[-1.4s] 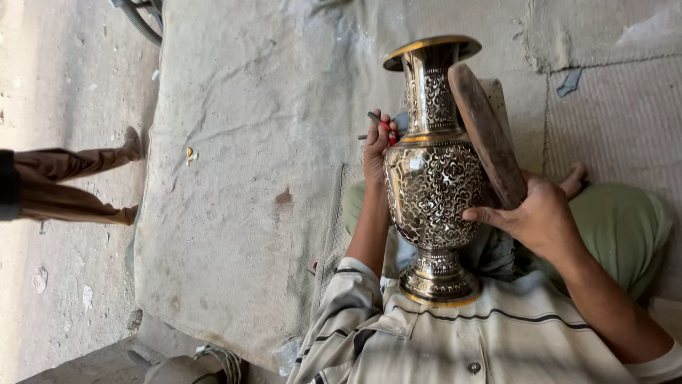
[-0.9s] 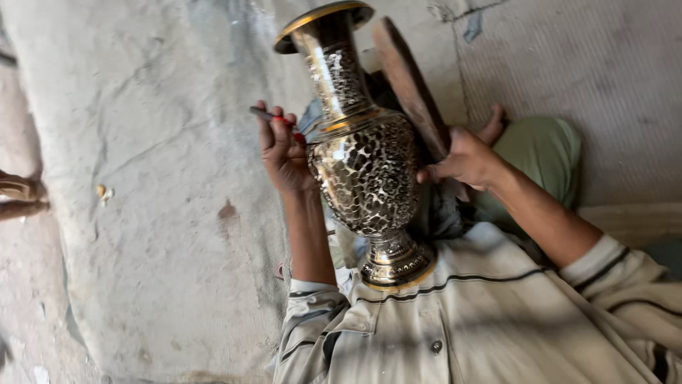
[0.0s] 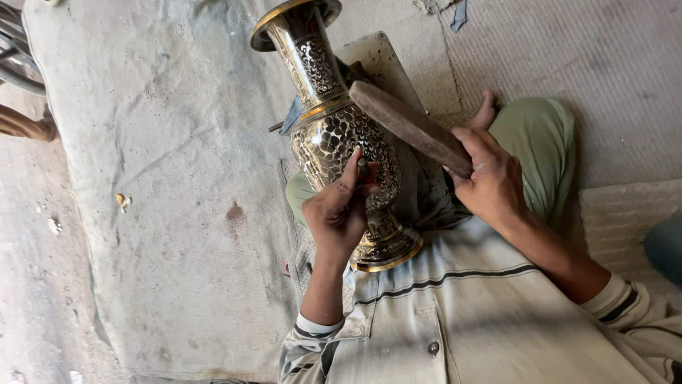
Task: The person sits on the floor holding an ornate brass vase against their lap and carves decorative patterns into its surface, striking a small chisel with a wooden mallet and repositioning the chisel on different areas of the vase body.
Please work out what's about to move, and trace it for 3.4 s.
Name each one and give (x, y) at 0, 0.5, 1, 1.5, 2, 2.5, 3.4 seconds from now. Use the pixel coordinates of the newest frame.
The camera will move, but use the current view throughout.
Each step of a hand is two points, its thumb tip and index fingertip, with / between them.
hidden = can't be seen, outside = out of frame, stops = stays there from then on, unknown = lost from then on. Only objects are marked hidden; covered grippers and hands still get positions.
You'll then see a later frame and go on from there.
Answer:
wooden mallet stick: (424, 137) (439, 138) (450, 131) (449, 140) (427, 115) (454, 107) (424, 110)
small metal chisel with red grip: (364, 170) (378, 183) (376, 182) (369, 178) (366, 176) (372, 175) (367, 167)
left hand: (363, 190)/(359, 151) (366, 196)/(382, 157) (367, 190)/(376, 161) (366, 184)/(367, 158) (362, 181)/(363, 159) (358, 178)/(355, 152) (360, 177)/(360, 148)
right hand: (452, 164)/(456, 124) (463, 136)/(458, 117) (473, 126)/(466, 110) (489, 140)/(470, 126) (462, 102)/(452, 79) (464, 98)/(448, 91) (461, 101)/(436, 78)

